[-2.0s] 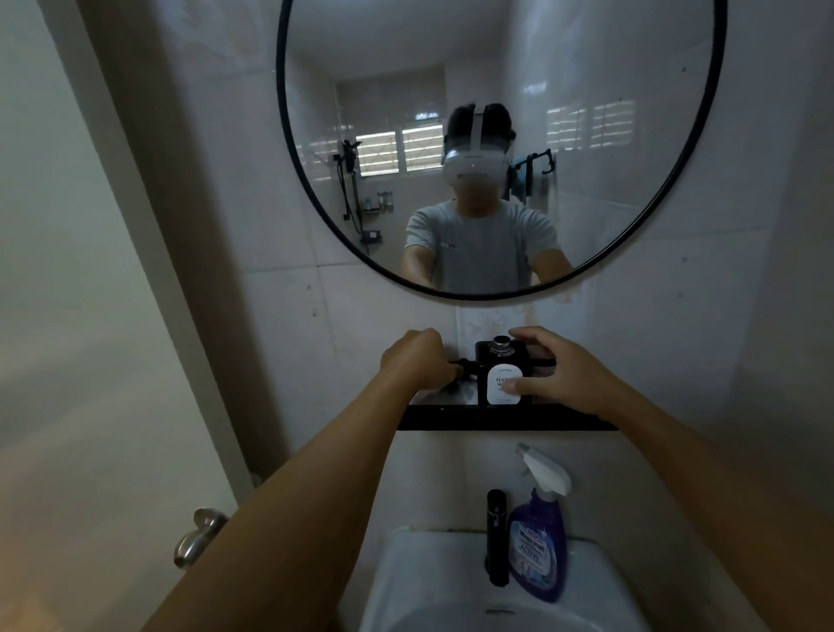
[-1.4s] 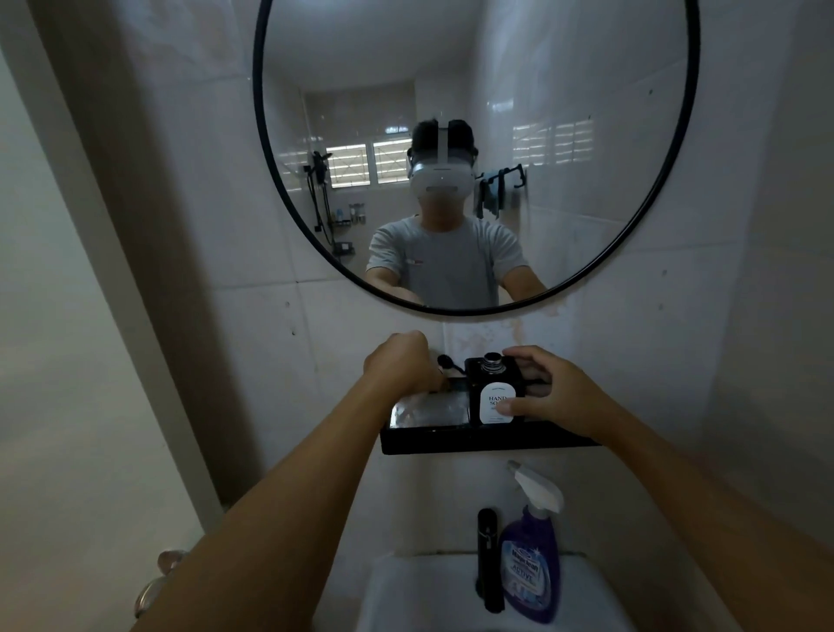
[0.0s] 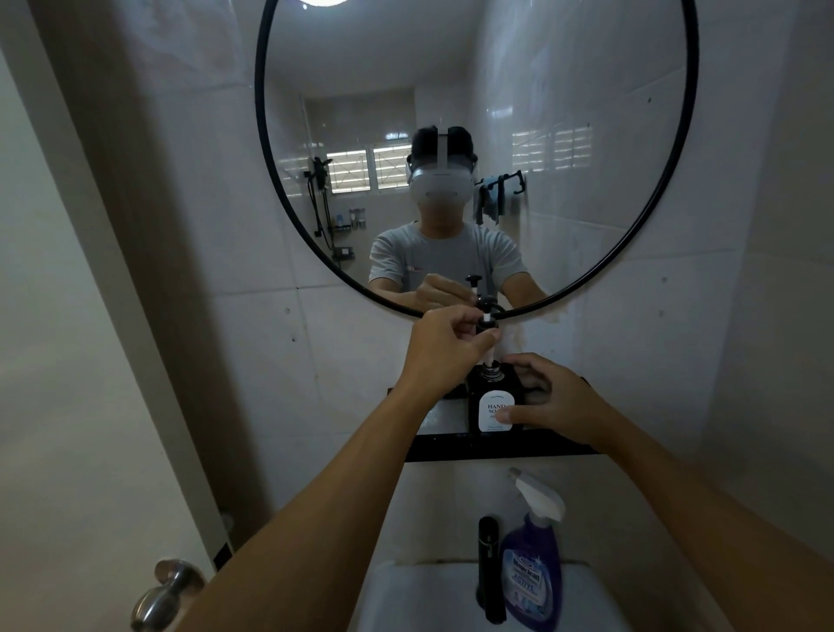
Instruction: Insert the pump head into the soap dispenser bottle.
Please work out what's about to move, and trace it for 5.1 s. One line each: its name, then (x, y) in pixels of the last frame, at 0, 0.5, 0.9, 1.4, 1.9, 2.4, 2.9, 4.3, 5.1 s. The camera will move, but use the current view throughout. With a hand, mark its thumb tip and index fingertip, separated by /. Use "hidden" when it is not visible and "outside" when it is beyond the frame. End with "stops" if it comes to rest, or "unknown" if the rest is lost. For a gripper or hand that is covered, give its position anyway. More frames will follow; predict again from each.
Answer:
black soap dispenser pump head: (487, 317) (489, 328) (491, 344) stops
left hand: (496, 331)/(488, 321) (497, 342)/(490, 330) (498, 359)/(496, 347) (498, 362)/(481, 354) (498, 364)/(485, 356) (495, 362)/(482, 350) (492, 364)/(482, 354) (485, 365)/(488, 353) (498, 365)/(483, 358)

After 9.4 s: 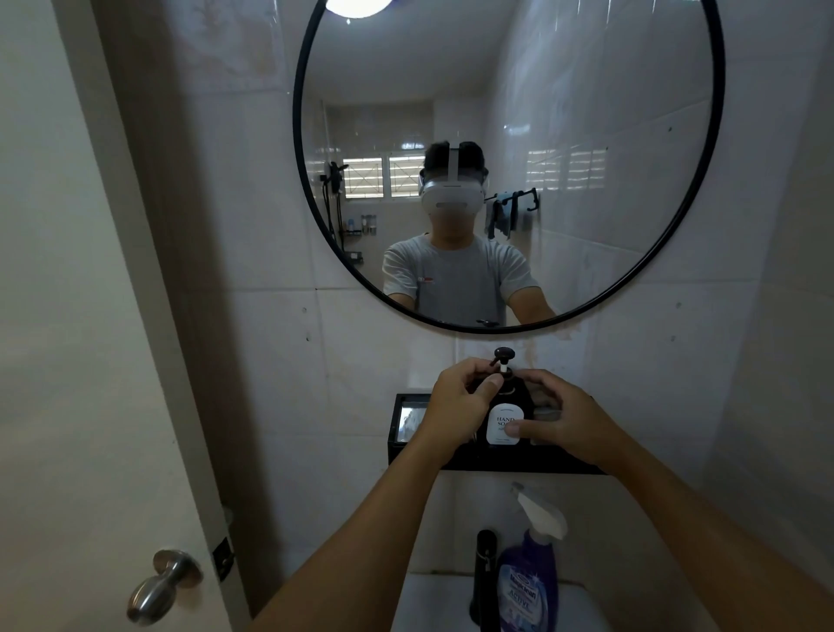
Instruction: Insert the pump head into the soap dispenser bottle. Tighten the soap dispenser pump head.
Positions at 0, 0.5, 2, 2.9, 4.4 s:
left hand: (494, 375)/(499, 370) (502, 377)/(501, 373) (502, 380)/(497, 376) (484, 343)/(521, 355) (492, 366)/(511, 373)

